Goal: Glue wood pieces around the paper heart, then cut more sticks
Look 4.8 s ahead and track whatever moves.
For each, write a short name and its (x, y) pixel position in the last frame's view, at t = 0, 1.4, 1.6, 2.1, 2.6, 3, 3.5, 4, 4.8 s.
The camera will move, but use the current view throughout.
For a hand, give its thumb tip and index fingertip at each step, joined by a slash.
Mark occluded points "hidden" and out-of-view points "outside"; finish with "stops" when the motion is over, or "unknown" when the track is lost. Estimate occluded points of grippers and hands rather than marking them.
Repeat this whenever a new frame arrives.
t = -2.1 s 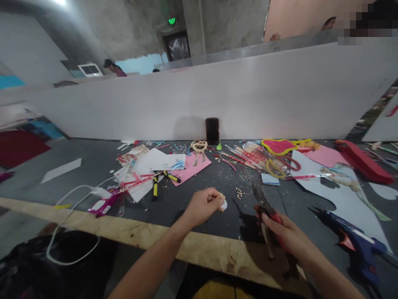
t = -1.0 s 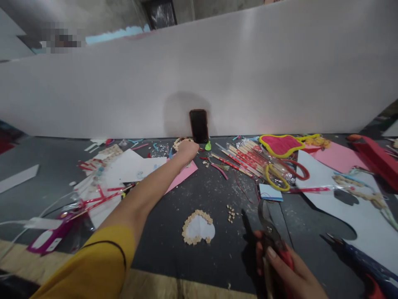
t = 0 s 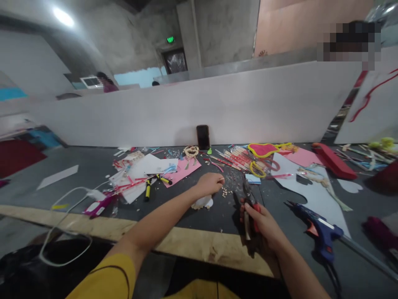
red-handled pruning shears: (249, 206) (251, 212) (247, 208) (250, 198) (250, 196) (250, 193) (228, 208) (228, 210) (224, 202)
short wooden stick piece: hidden hidden hidden hidden hidden (190, 200) (210, 196) (210, 197) hidden
left hand: (220, 185)/(223, 185) (166, 210)/(169, 205) (170, 211)/(171, 206) (171, 213)/(175, 209) (173, 214)/(176, 210) (187, 202)/(192, 198) (213, 196)/(215, 198) (213, 203)/(219, 201) (209, 196)/(215, 194)
right hand: (244, 203)/(242, 201) (250, 200)/(246, 198) (248, 200)/(245, 205) (244, 200)/(245, 212) unknown

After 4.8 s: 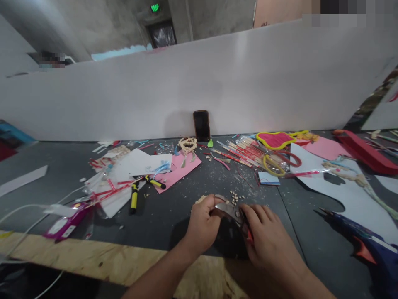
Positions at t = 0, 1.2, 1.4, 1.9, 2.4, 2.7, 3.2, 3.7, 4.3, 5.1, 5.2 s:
red-handled pruning shears: (239, 217) (265, 198) (273, 196) (280, 191) (280, 191) (279, 192) (284, 194) (248, 227) (246, 236) stops
short wooden stick piece: hidden hidden hidden hidden hidden (228, 178) (218, 185) (224, 214) (222, 223) (222, 228) (224, 230)
left hand: (218, 211)/(227, 208) (229, 209)/(229, 210) (215, 193)/(217, 194) (209, 150)/(207, 147) (208, 147)/(208, 148) (224, 183)/(226, 184) (219, 190)/(226, 185) (228, 218)/(231, 219) (229, 225)/(232, 231) (233, 231)/(234, 234) (235, 232)/(235, 236)
right hand: (251, 230)/(239, 208) (259, 205)/(255, 194) (266, 203)/(268, 205) (271, 197)/(265, 208) (271, 196)/(266, 208) (271, 196)/(266, 206) (276, 199)/(265, 197) (256, 236)/(251, 235) (258, 246)/(246, 222) (264, 258)/(245, 224) (264, 258)/(245, 224)

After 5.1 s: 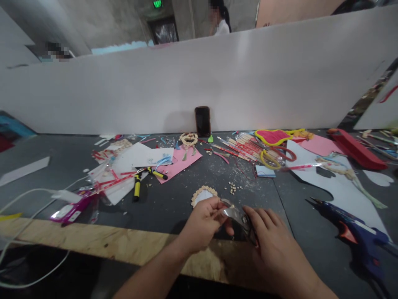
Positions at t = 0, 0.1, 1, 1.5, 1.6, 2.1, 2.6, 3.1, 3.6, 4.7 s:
red-handled pruning shears: (243, 221) (243, 221) (244, 223) (245, 222) (245, 223) (247, 223) (244, 220) (244, 220) (243, 223) (269, 198)
left hand: (231, 212)/(232, 215) (234, 212)/(233, 217) (235, 213)/(232, 217) (236, 217)/(236, 218) (238, 219)/(236, 220) (230, 210)/(235, 220) (237, 215)/(238, 219) (229, 208)/(234, 218) (236, 217)/(234, 220) (231, 167)/(231, 168)
right hand: (259, 238)/(242, 209) (259, 238)/(242, 209) (257, 238)/(243, 213) (261, 240)/(244, 211) (259, 242)/(243, 214) (258, 237)/(244, 221) (260, 239)/(243, 210) (256, 233)/(243, 220) (258, 240)/(243, 212) (263, 195)/(263, 204)

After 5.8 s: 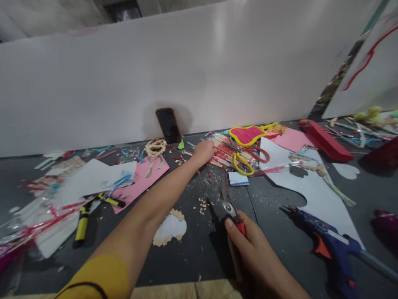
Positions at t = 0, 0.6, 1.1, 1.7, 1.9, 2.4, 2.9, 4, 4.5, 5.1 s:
red-handled pruning shears: (232, 216) (233, 217) (232, 218) (248, 206) (247, 207) (238, 217) (206, 245) (195, 263) (193, 275) (196, 277)
short wooden stick piece: hidden hidden hidden hidden hidden (190, 187) (161, 251) (158, 262) (163, 274) (160, 280)
left hand: (216, 150)/(213, 150) (214, 154)/(211, 157) (200, 194)/(204, 195) (227, 169)/(226, 170) (226, 168)/(226, 168) (191, 189)/(198, 187) (158, 251)/(165, 248) (165, 277)/(170, 269) (169, 281)/(169, 285) (169, 286)/(167, 293)
right hand: (227, 221)/(227, 229) (228, 221)/(233, 232) (226, 221)/(234, 233) (242, 211)/(239, 219) (242, 210)/(239, 218) (231, 220)/(228, 234) (211, 256)/(210, 248) (218, 274)/(199, 255) (203, 281)/(192, 252) (217, 286)/(196, 256)

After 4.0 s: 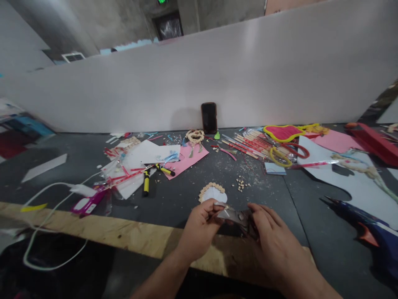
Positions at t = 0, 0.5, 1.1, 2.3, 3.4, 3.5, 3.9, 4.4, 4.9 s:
red-handled pruning shears: (243, 221) (243, 226) (244, 230) (245, 227) (242, 224) (244, 227) (247, 232) (258, 221) (292, 200)
short wooden stick piece: (220, 208) (226, 215) (227, 216) (230, 211) (229, 212) (229, 212) (232, 216) hidden hidden
left hand: (225, 219)/(231, 214) (232, 219)/(231, 223) (237, 218)/(231, 227) (239, 222)/(236, 222) (228, 219)/(232, 218) (233, 223)/(235, 222) (241, 223)/(237, 226) (246, 207)/(247, 215) (239, 183)/(239, 183)
right hand: (263, 231)/(246, 216) (252, 232)/(241, 211) (262, 240)/(244, 216) (263, 238)/(246, 221) (262, 236)/(246, 217) (264, 240)/(246, 215) (264, 241)/(247, 221) (264, 228)/(254, 227) (281, 197)/(274, 194)

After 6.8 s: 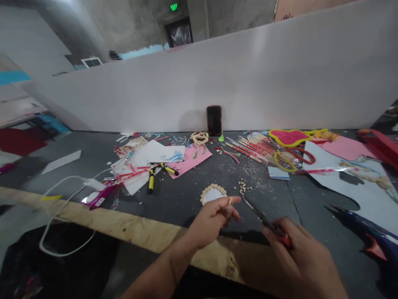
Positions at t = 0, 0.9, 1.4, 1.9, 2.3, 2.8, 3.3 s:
red-handled pruning shears: (267, 223) (256, 225) (258, 229) (257, 232) (256, 234) (255, 236) (249, 231)
short wooden stick piece: (229, 202) (235, 213) (240, 216) (241, 218) (241, 219) (236, 220) (235, 215)
left hand: (235, 204)/(240, 202) (241, 217)/(238, 218) (246, 222)/(245, 222) (247, 226)/(246, 225) (244, 229)/(245, 230) (247, 227)/(240, 229) (241, 222)/(238, 223)
right hand: (265, 228)/(274, 238) (275, 241)/(261, 227) (280, 246)/(263, 213) (274, 245)/(255, 215) (269, 245)/(253, 222) (277, 253)/(254, 223) (269, 245)/(250, 224)

